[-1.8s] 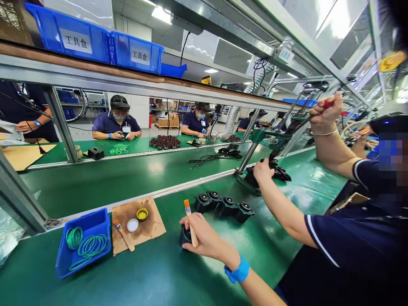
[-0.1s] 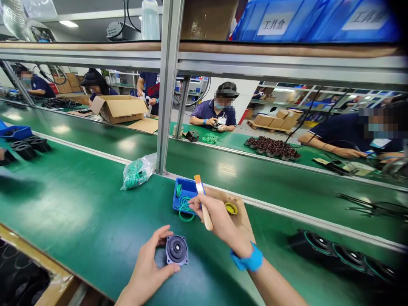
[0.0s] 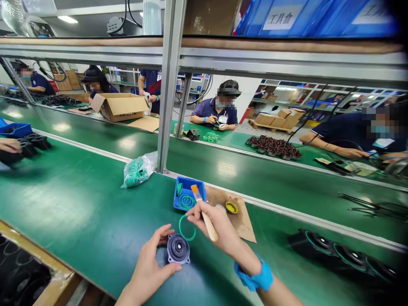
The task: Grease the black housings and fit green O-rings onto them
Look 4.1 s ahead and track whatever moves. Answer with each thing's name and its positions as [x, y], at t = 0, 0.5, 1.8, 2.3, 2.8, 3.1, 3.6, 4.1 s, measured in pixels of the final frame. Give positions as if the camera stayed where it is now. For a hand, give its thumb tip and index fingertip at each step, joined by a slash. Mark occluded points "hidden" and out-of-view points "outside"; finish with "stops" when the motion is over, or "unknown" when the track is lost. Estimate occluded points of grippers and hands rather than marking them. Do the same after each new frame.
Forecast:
wooden-handled brush with orange bristles: [204, 212] [201, 244] [214, 271] [253, 203] [248, 202] [249, 200] [245, 197] [265, 205]
green O-ring: [187, 227] [179, 249] stops
left hand: [177, 264]/[170, 227] [179, 262]/[173, 242] [172, 261]/[177, 257] [178, 259]/[167, 233] stops
right hand: [189, 215]/[194, 219] [183, 266]/[195, 252] [204, 264]/[198, 265] [250, 192]/[243, 205] [245, 193]/[241, 205] [243, 191]/[241, 204] [236, 190]/[239, 203] [257, 198]/[249, 204]

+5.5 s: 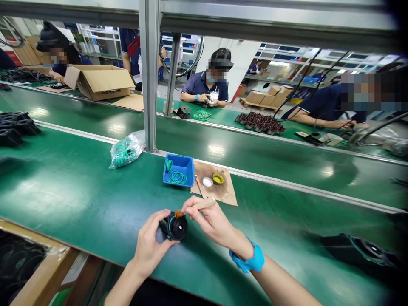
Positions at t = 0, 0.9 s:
wooden-handled brush with orange bristles: [196, 207] [201, 243]
right hand: [186, 206]/[185, 221] [194, 241]/[192, 249]

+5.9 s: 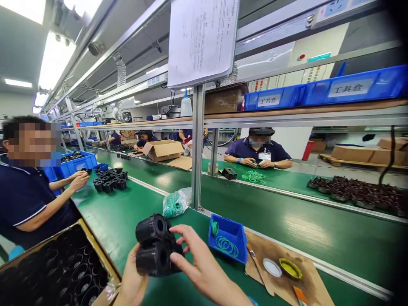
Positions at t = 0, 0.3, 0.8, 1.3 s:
bunch of black cylindrical housings: [158, 246] [135, 244] [117, 223] [125, 197]
left hand: [153, 253]/[147, 240] [139, 251]/[136, 237] [118, 226]/[115, 222] [114, 211]/[113, 208]
right hand: [175, 254]/[169, 233] [147, 250]/[144, 229] [122, 224]/[119, 214] [131, 198]/[124, 195]

